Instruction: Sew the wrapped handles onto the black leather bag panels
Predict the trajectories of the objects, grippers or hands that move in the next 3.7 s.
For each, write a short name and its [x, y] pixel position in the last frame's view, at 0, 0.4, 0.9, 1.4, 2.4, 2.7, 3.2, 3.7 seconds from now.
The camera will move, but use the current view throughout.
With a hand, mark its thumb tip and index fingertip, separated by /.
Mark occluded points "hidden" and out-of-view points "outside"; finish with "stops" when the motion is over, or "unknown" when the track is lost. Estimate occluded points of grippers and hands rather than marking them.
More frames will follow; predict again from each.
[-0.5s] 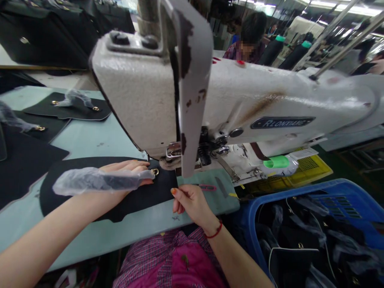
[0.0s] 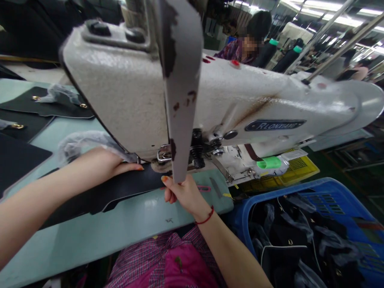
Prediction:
black leather bag panel with wrapped handle: [111, 186] [122, 175] [117, 181] [119, 179] [113, 185] [124, 209] [126, 207] [138, 221]
right hand: [164, 176]/[167, 197] [163, 170]/[164, 189] [163, 171]/[163, 186] [171, 201]/[168, 207] [171, 208]/[165, 212] [177, 197]/[172, 194] [155, 176]/[149, 186] [157, 180]/[165, 196]

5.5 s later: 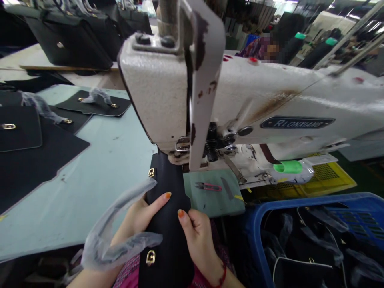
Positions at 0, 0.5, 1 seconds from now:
right hand: [180, 211]/[188, 232] [182, 205]/[181, 199] [182, 200]/[189, 215]

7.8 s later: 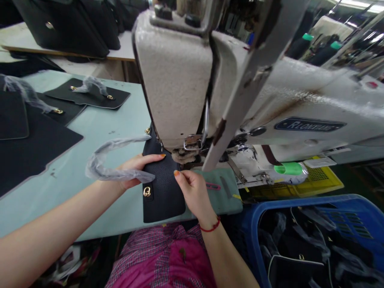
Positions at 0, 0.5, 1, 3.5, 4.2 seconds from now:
left hand: [165, 158]/[170, 158] [164, 158]/[169, 158] [168, 174]/[167, 162] [156, 144]/[159, 145] [169, 182]/[170, 177]
right hand: [176, 172]/[179, 188] [176, 171]/[181, 187] [185, 170]/[187, 182] [179, 184]/[171, 186] [179, 193]/[171, 192]

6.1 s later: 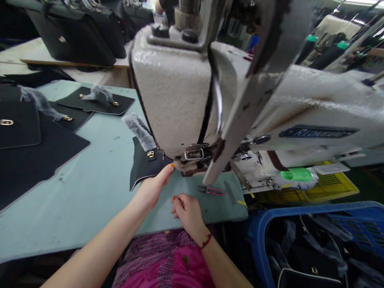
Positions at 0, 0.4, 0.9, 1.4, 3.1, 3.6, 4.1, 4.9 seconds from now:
black leather bag panel with wrapped handle: [147, 162] [140, 188] [145, 186] [142, 201] [119, 189] [119, 177] [117, 172] hidden
left hand: [172, 166]/[172, 174] [181, 172]/[189, 172] [129, 212]/[126, 189] [160, 203]/[165, 167] unknown
right hand: [174, 198]/[172, 208] [185, 191]/[180, 197] [173, 176]/[181, 193] [180, 179]/[191, 194] [184, 182]/[180, 201] [183, 170]/[176, 185] [182, 166]/[174, 178] [182, 192]/[173, 207]

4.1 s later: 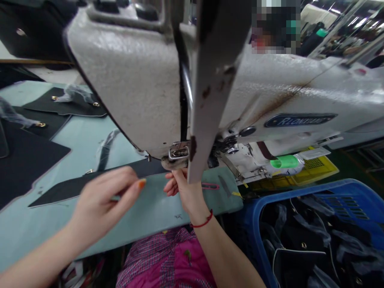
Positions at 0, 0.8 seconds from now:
right hand: [173, 165]/[166, 178] [176, 190]/[168, 206]

